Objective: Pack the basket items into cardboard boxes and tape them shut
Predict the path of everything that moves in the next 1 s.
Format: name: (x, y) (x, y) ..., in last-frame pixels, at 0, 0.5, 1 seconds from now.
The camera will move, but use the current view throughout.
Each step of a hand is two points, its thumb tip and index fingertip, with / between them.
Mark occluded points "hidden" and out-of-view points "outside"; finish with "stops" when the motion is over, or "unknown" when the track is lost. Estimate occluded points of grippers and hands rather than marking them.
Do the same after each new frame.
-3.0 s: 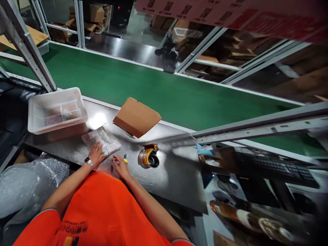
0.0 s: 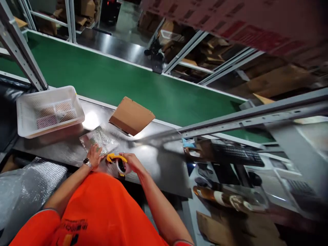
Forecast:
left hand: (101, 155)/(103, 148) (103, 151)/(104, 143) (102, 149)/(108, 134)

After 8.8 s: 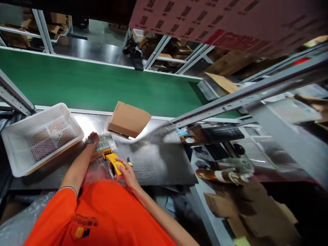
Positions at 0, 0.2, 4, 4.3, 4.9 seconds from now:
bubble-wrapped item: hidden (102, 147) (115, 163) (113, 163) (109, 161)
yellow tape dispenser: (114, 163) (111, 164) (130, 146) (133, 150) (128, 159)
right hand: (114, 165)/(113, 161) (113, 166)/(112, 162) (133, 147)/(129, 140) (134, 148)/(131, 144) (127, 155)/(126, 152)

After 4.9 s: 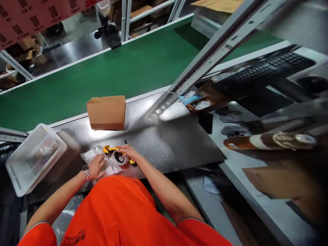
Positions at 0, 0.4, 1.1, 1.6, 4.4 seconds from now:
bubble-wrapped item: (100, 163) (100, 164) (104, 161) (100, 154) (103, 150)
yellow tape dispenser: (118, 155) (122, 161) (131, 175) (130, 179) (151, 146)
left hand: (106, 170)/(108, 161) (108, 175)/(110, 163) (108, 172)/(115, 157) (106, 150)/(97, 140) (98, 149)/(96, 148)

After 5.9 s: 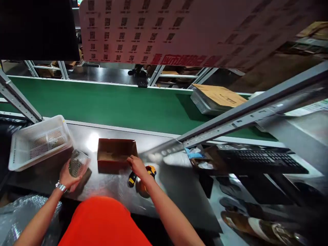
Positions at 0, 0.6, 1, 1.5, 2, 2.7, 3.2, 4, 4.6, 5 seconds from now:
bubble-wrapped item: (78, 166) (111, 158) (113, 154) (110, 157) (104, 164) (102, 166) (102, 166) hidden hidden hidden
small cardboard box: (117, 155) (105, 166) (103, 159) (102, 157) (101, 161) (103, 167) (105, 166) (106, 168) (106, 171) (105, 171)
left hand: (80, 175)/(73, 160) (102, 169)/(104, 143) (100, 165)/(104, 143) (97, 168)/(104, 150) (96, 175)/(102, 157) (98, 182)/(93, 171) (99, 170)/(87, 151) (90, 158)/(88, 154) (102, 172)/(100, 161) (97, 170)/(96, 161)
right hand: (132, 162)/(128, 164) (119, 166)/(114, 159) (120, 157)/(117, 149) (117, 157)/(115, 150) (116, 168)/(114, 160) (110, 175)/(112, 168) (125, 155)/(122, 153) (103, 171)/(105, 158) (105, 174)/(107, 161) (127, 182)/(129, 174)

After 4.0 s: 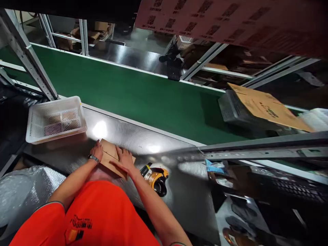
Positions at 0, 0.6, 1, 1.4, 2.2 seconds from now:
yellow and black utility knife: (146, 169) (146, 169) (144, 173) (152, 160) (149, 160)
left hand: (101, 146)/(99, 141) (110, 161)/(110, 151) (106, 158)/(106, 150) (110, 160)/(108, 150) (108, 153)/(104, 142)
right hand: (112, 161)/(116, 149) (114, 165)/(118, 152) (134, 176)/(138, 169) (140, 157)/(142, 156) (125, 165)/(127, 163)

